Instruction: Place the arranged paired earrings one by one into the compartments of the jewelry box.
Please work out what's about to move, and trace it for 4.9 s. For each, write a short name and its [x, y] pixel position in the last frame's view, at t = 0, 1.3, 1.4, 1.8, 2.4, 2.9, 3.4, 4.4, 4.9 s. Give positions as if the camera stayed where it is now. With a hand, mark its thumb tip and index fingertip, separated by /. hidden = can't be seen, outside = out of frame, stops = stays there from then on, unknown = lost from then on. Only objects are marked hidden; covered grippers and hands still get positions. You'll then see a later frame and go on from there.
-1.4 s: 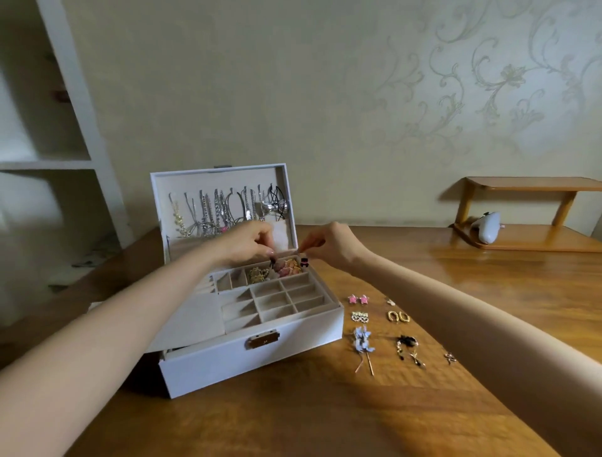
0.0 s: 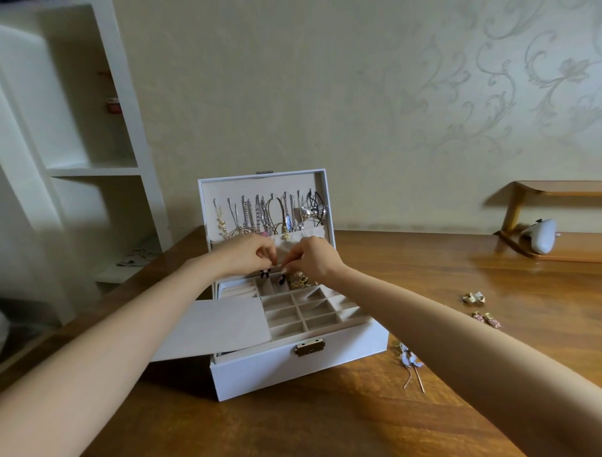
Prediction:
black drop earring: [265, 273] [276, 268] [277, 266] [279, 285] [279, 283] [277, 287] hidden hidden [279, 286]
left hand: [272, 263]/[277, 263] [280, 259]/[276, 251] [283, 257]/[277, 249] [279, 283]/[282, 270] [278, 278]/[281, 265] [278, 282]/[282, 270] [277, 286]/[282, 274] [307, 267]/[306, 259] [435, 271]/[424, 270]
right hand: [284, 268]/[282, 265] [288, 267]/[287, 255] [288, 264]/[286, 254] [290, 273]/[291, 268] [287, 272]/[290, 269] [290, 275]/[286, 269] [290, 280]/[285, 276] [330, 265]/[324, 264] [463, 277]/[452, 271]

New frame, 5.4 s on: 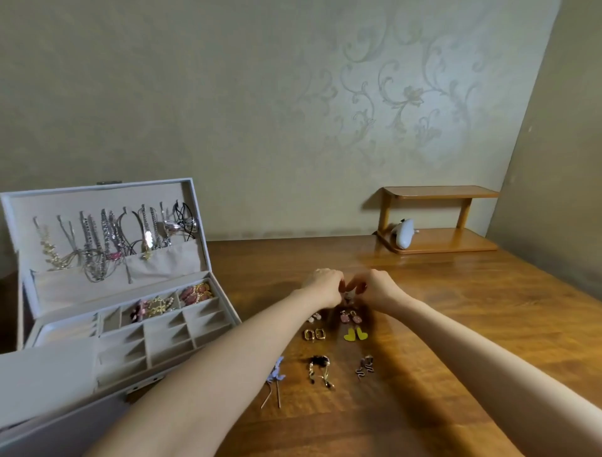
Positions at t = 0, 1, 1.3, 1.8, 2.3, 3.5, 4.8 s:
gold and pearl earring: [300, 294] [203, 282] [134, 288] [118, 303] [126, 306] [113, 308] [110, 312]
gold and pearl earring: [352, 296] [225, 283] [190, 277] [153, 288] [152, 290] [122, 300] [126, 306]
left hand: [337, 292]/[343, 282] [206, 283]/[208, 278] [128, 287]/[137, 280] [118, 304]/[123, 301] [125, 301]/[135, 302] [102, 300]/[117, 292] [110, 310]/[108, 309]
right hand: [356, 297]/[349, 289] [230, 283]/[230, 282] [193, 276]/[193, 273] [157, 290]/[154, 286] [156, 291]/[155, 286] [133, 300]/[129, 296] [136, 299]/[129, 296]

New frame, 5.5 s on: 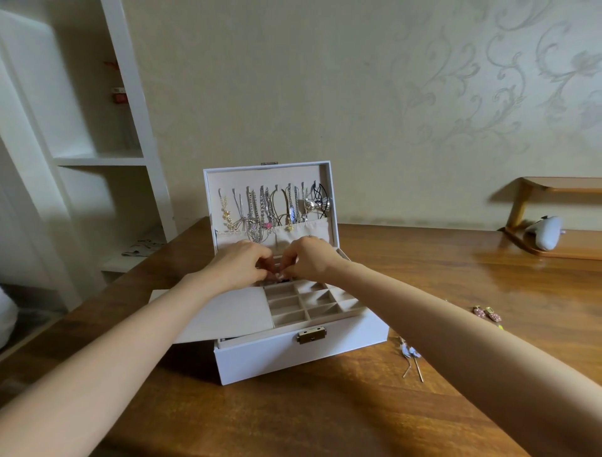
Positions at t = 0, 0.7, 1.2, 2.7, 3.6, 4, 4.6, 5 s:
left hand: [268, 272]/[263, 274] [263, 271]/[257, 271] [267, 262]/[268, 262] [269, 271]/[269, 268] [310, 263]/[305, 260] [397, 275]/[391, 270] [393, 281]/[395, 287] [392, 277]/[394, 284]
right hand: [283, 270]/[281, 268] [278, 268]/[276, 267] [293, 254]/[293, 254] [298, 269]/[271, 271] [339, 258]/[326, 255] [402, 281]/[398, 279] [405, 301]/[404, 295] [402, 297]/[402, 294]

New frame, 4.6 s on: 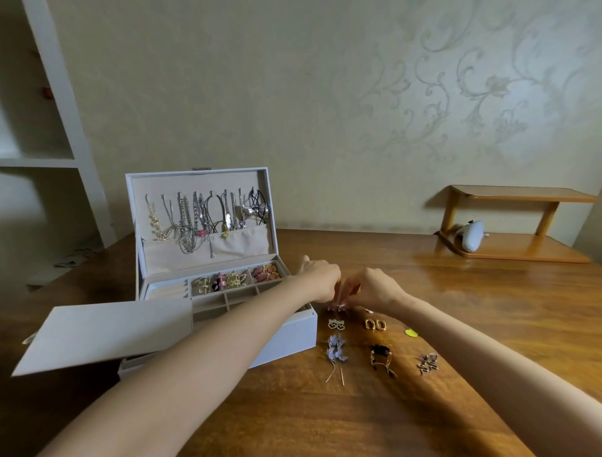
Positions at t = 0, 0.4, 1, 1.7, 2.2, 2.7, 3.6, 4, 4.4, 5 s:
pink star earring: [332, 307] [331, 302] [212, 285] [202, 302] stops
pink star earring: [341, 307] [340, 303] [247, 276] [212, 299] stops
small white and gold earring: [368, 308] [368, 308] [368, 308] [368, 308] [368, 308] [368, 308] [370, 308] [365, 299] [325, 284] [242, 290]
small white and gold earring: [376, 308] [376, 308] [376, 308] [376, 308] [376, 308] [376, 308] [377, 307] [374, 296] [334, 278] [251, 281]
left hand: [328, 286]/[330, 292] [328, 282]/[329, 289] [221, 286]/[218, 285] [200, 289]/[199, 287] [204, 283]/[203, 281] [291, 268]/[291, 262] [368, 290]/[368, 290] [366, 290]/[360, 284] [330, 281]/[320, 271] [247, 291]/[236, 285]
right hand: [340, 306]/[339, 300] [336, 302]/[337, 299] [255, 274]/[253, 270] [219, 297]/[211, 295] [222, 289]/[218, 286] [307, 274]/[307, 269] [375, 300]/[375, 297] [373, 294]/[373, 293] [335, 275]/[334, 273] [253, 282]/[253, 278]

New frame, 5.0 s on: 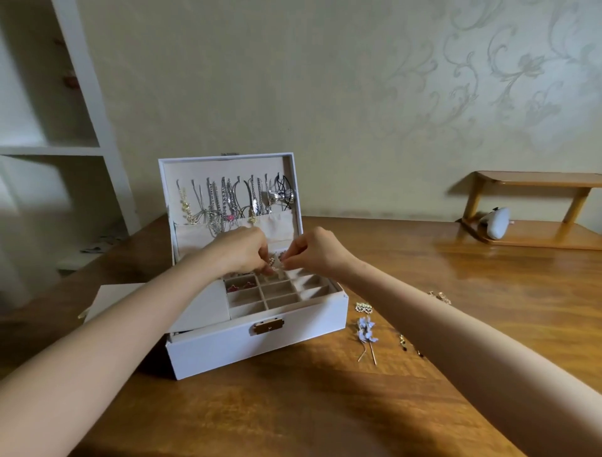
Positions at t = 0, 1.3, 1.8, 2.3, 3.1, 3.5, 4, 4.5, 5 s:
small white and gold earring: [281, 265] hidden [276, 279] [276, 279] [276, 279] [276, 279] hidden hidden hidden
pink strawberry earring: [434, 295] [434, 295] [434, 295] [436, 298] [437, 297] [425, 277] [321, 255] [297, 269] [296, 269]
pink strawberry earring: [444, 299] [444, 299] [444, 299] [449, 299] [454, 296] [438, 279] [341, 255] [308, 268] [306, 268]
left hand: [277, 275]/[266, 268] [294, 248]/[298, 250] [416, 275]/[413, 270] [426, 285]/[432, 285] [426, 288]/[428, 284] [422, 273]/[428, 268] [325, 253]/[329, 249] [295, 265]/[301, 254] [291, 269]/[302, 262]
right hand: [283, 265]/[283, 262] [317, 250]/[318, 248] [429, 282]/[426, 279] [441, 297]/[446, 295] [452, 291]/[454, 291] [438, 276]/[441, 275] [343, 253]/[343, 250] [311, 263]/[304, 260] [312, 257]/[313, 256]

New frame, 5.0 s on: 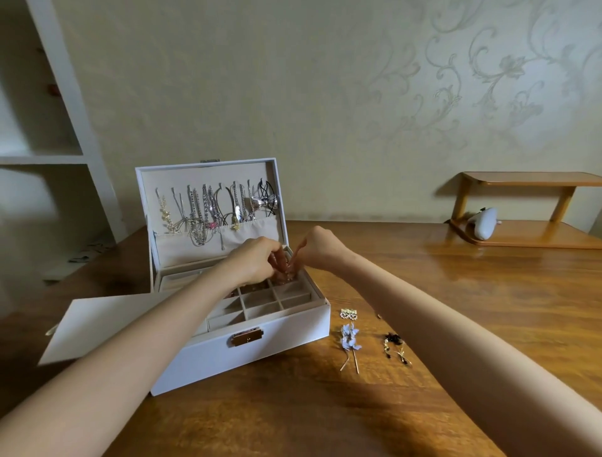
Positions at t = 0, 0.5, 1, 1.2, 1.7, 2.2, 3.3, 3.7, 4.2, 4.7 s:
white openwork earring: [344, 314] [344, 314] [344, 314] [344, 314] [344, 313] [342, 294] [220, 315] [222, 310] hidden hidden
white openwork earring: [353, 315] [353, 315] [353, 315] [353, 315] [353, 314] [352, 298] [233, 307] [232, 306] hidden hidden
left hand: [274, 276]/[285, 269] [270, 270]/[281, 260] [306, 260]/[303, 254] [335, 277]/[337, 275] [345, 303]/[341, 294] [345, 282]/[342, 280] [226, 302]/[220, 302] [207, 292]/[213, 290] [201, 289]/[212, 285] [237, 258]/[233, 262]
right hand: [296, 263]/[297, 262] [291, 265]/[293, 263] [304, 262]/[303, 256] [349, 293]/[341, 287] [348, 313]/[353, 305] [351, 294]/[353, 289] [230, 301]/[239, 294] [232, 305]/[236, 298] [240, 288]/[237, 289] [274, 265]/[272, 264]

